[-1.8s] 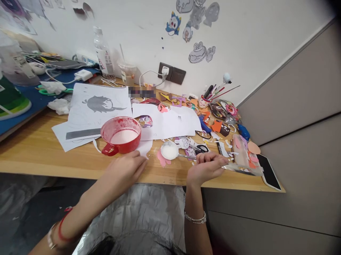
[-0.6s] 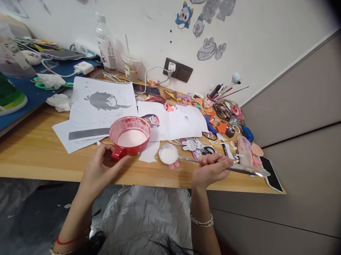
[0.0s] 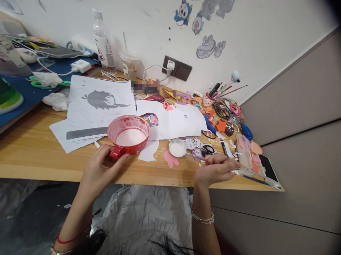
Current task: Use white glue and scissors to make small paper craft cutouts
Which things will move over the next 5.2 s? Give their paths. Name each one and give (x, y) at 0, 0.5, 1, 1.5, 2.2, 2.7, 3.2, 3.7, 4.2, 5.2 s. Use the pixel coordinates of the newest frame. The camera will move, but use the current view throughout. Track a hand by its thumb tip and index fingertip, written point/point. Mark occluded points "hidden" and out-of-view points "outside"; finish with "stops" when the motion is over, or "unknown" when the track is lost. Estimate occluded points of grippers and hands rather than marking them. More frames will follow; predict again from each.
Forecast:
long metal ladle: (220, 165) (219, 159) (223, 171) (214, 170) (220, 157) (169, 129) (154, 127) stops
left hand: (128, 155)/(120, 154) (128, 154)/(120, 154) (127, 154)/(120, 154) (122, 152)/(113, 149) (124, 153)/(119, 155) stops
right hand: (239, 161)/(222, 166) (243, 156)/(225, 163) (252, 171)/(234, 177) (240, 160)/(225, 170) (243, 150)/(237, 157) (191, 115)/(176, 126) (166, 133)/(173, 121) (175, 170)/(177, 163) (174, 166)/(173, 163) (174, 167)/(173, 168)

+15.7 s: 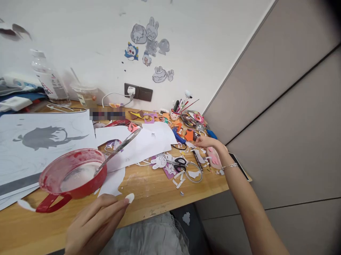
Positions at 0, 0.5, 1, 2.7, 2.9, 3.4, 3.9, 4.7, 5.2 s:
small round white paper cutout: (130, 198) (131, 174) (136, 179) stops
small round white paper cutout: hidden hidden hidden hidden (178, 143) (136, 211) (141, 215) (140, 235) (134, 217)
left hand: (123, 206)/(128, 201) (129, 174)/(129, 178) (131, 185)/(135, 186) (132, 192)/(130, 200) (144, 184)/(147, 180) (137, 217)/(135, 209) (142, 221)/(142, 206) (141, 233)/(135, 236) (126, 222)/(133, 218)

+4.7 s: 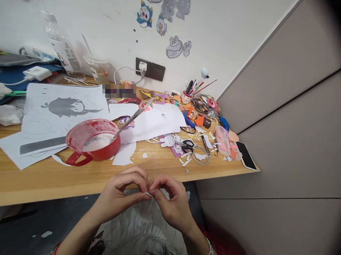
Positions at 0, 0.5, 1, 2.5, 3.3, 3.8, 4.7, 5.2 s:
long metal ladle: (124, 127) (124, 127) (124, 127) (124, 127) (124, 127) (121, 122) (156, 118) (157, 120)
small round white paper cutout: (149, 194) (144, 181) (141, 175) (150, 155) (152, 159) (150, 159) (145, 159) (145, 159)
left hand: (149, 193)/(145, 194) (137, 183)/(143, 180) (135, 180)/(140, 174) (144, 157)/(146, 152) (144, 162)/(146, 155) (94, 157)/(59, 147) (98, 157)/(93, 161) (99, 157)/(92, 162)
right hand: (150, 191)/(150, 193) (188, 155)/(189, 150) (196, 167)/(197, 165) (158, 155)/(152, 155) (161, 162)/(152, 158) (110, 129)/(122, 115) (160, 105)/(158, 113) (163, 108)/(161, 115)

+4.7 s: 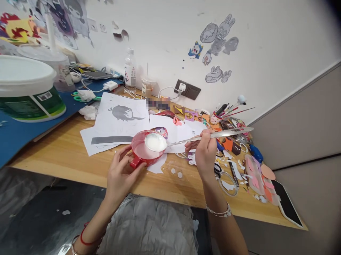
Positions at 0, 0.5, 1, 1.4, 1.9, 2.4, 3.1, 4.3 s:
long metal ladle: (197, 139) (197, 140) (203, 142) (220, 154) (217, 179) (220, 179) (233, 184) (223, 184)
left hand: (143, 162)/(138, 164) (143, 162)/(137, 165) (144, 162)/(138, 164) (143, 162)/(138, 164) (144, 163)/(138, 163) (144, 163)/(138, 163) (143, 162)/(138, 164) (141, 165)/(131, 154)
right hand: (207, 130)/(201, 136) (208, 132)/(203, 137) (215, 134)/(209, 140) (237, 148)/(230, 152) (224, 172)/(219, 176) (224, 172)/(217, 176) (243, 179)/(237, 182) (233, 180)/(226, 184)

